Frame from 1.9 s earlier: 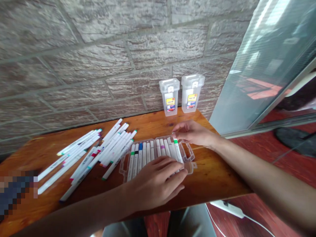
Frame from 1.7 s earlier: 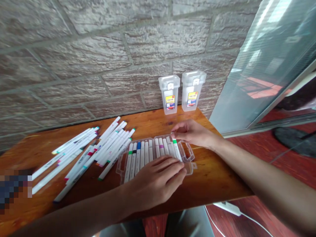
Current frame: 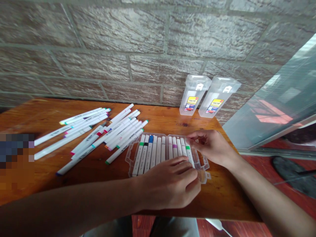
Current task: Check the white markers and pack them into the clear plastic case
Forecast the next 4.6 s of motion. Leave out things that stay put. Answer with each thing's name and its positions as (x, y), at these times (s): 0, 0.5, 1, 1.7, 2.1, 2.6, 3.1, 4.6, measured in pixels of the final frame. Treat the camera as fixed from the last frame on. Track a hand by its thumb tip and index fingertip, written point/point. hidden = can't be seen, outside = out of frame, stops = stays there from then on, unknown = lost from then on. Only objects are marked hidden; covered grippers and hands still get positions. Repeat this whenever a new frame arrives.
white marker with red band: (89, 143) (89, 143) (89, 143) (88, 136) (89, 122) (147, 119) (149, 120) (152, 124)
left hand: (195, 183)/(194, 183) (200, 193)/(194, 188) (136, 131)/(136, 135) (96, 133)/(96, 136) (99, 124)/(103, 122) (146, 121)/(146, 115) (141, 120)/(145, 118) (137, 127)/(147, 125)
right hand: (188, 141)/(186, 141) (194, 129)/(193, 131) (146, 106)/(152, 114) (155, 113)/(158, 121) (155, 110)/(159, 120) (153, 118)/(150, 127) (153, 123)/(150, 121) (161, 122)/(161, 122)

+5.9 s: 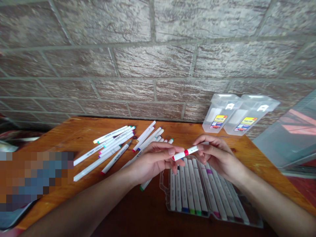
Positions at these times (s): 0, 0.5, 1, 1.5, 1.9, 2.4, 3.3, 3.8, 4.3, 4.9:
left hand: (177, 152)/(184, 150) (180, 156)/(183, 145) (179, 153)/(183, 142) (175, 149)/(182, 144) (177, 154)/(182, 151) (180, 157)/(182, 147) (176, 148)/(181, 141) (174, 144)/(179, 143) (176, 145)/(178, 144) (178, 149)/(180, 144)

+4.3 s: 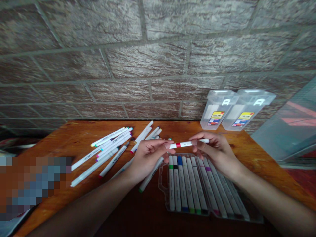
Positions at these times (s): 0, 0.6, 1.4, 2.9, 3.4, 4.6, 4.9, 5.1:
white marker with red band: (188, 144) (188, 144) (185, 147) (186, 155) (186, 156) (180, 144) (178, 142) (178, 141)
left hand: (172, 145)/(176, 143) (175, 148)/(177, 143) (176, 149)/(173, 147) (179, 156)/(176, 156) (180, 158)/(180, 157) (165, 138)/(166, 144) (163, 137)/(164, 142) (163, 137)/(163, 141)
right hand: (192, 141)/(190, 142) (192, 141)/(191, 142) (188, 145)/(186, 147) (180, 158)/(183, 160) (181, 158)/(184, 162) (190, 144)/(187, 143) (193, 142)/(188, 140) (196, 142)/(188, 138)

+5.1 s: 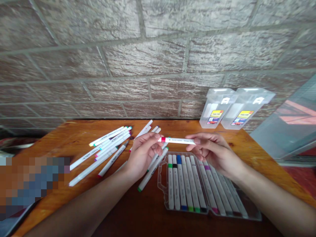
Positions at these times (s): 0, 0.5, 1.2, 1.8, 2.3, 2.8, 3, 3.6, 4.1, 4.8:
white marker with red band: (177, 140) (176, 140) (178, 137) (181, 135) (181, 135) (180, 136) (179, 137) (179, 141) (184, 153) (184, 153)
left hand: (162, 136)/(162, 141) (162, 136)/(161, 140) (164, 136)/(166, 138) (163, 138)/(168, 133) (164, 139)/(168, 134) (166, 138)/(169, 136) (168, 140)/(169, 137) (172, 143)/(172, 142) (176, 156)/(178, 153) (176, 155)/(178, 154)
right hand: (195, 141)/(187, 137) (197, 143)/(188, 137) (194, 135)/(189, 131) (194, 131)/(192, 133) (195, 130)/(193, 133) (195, 132)/(192, 132) (194, 132)/(191, 133) (188, 141)/(189, 139) (180, 156)/(185, 157) (181, 156)/(186, 160)

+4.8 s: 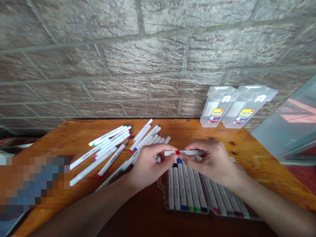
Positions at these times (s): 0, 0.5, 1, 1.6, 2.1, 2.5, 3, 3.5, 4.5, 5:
white marker with red band: (185, 153) (183, 147) (180, 141) (178, 137) (178, 138) (179, 137) (181, 137) stops
left hand: (176, 155)/(178, 153) (174, 148)/(174, 147) (171, 140)/(170, 141) (166, 137)/(168, 139) (166, 137)/(168, 141) (164, 135)/(168, 141) (163, 138)/(171, 134) (168, 144)/(175, 135) (173, 150)/(176, 139) (168, 140)/(173, 136)
right hand: (181, 156)/(186, 159) (182, 151)/(182, 151) (186, 143)/(186, 142) (195, 135)/(190, 133) (197, 134)/(190, 131) (199, 132)/(192, 130) (200, 130)/(196, 130) stops

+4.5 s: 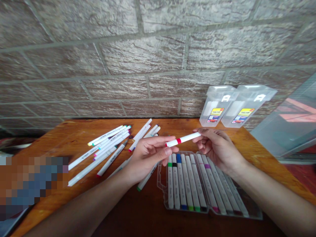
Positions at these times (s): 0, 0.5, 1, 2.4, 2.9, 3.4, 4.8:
white marker with red band: (185, 139) (183, 138) (182, 138) (185, 153) (183, 152) (181, 146) (176, 135)
left hand: (173, 150)/(176, 138) (167, 139)/(173, 135) (169, 140)/(172, 137) (177, 155)/(177, 154) (177, 153)/(175, 153) (172, 142)/(169, 147) (160, 132)/(162, 134)
right hand: (197, 130)/(195, 131) (198, 128)/(196, 131) (197, 129)/(196, 132) (180, 154)/(184, 159) (180, 155)/(180, 154) (183, 147)/(183, 147) (195, 131)/(190, 130)

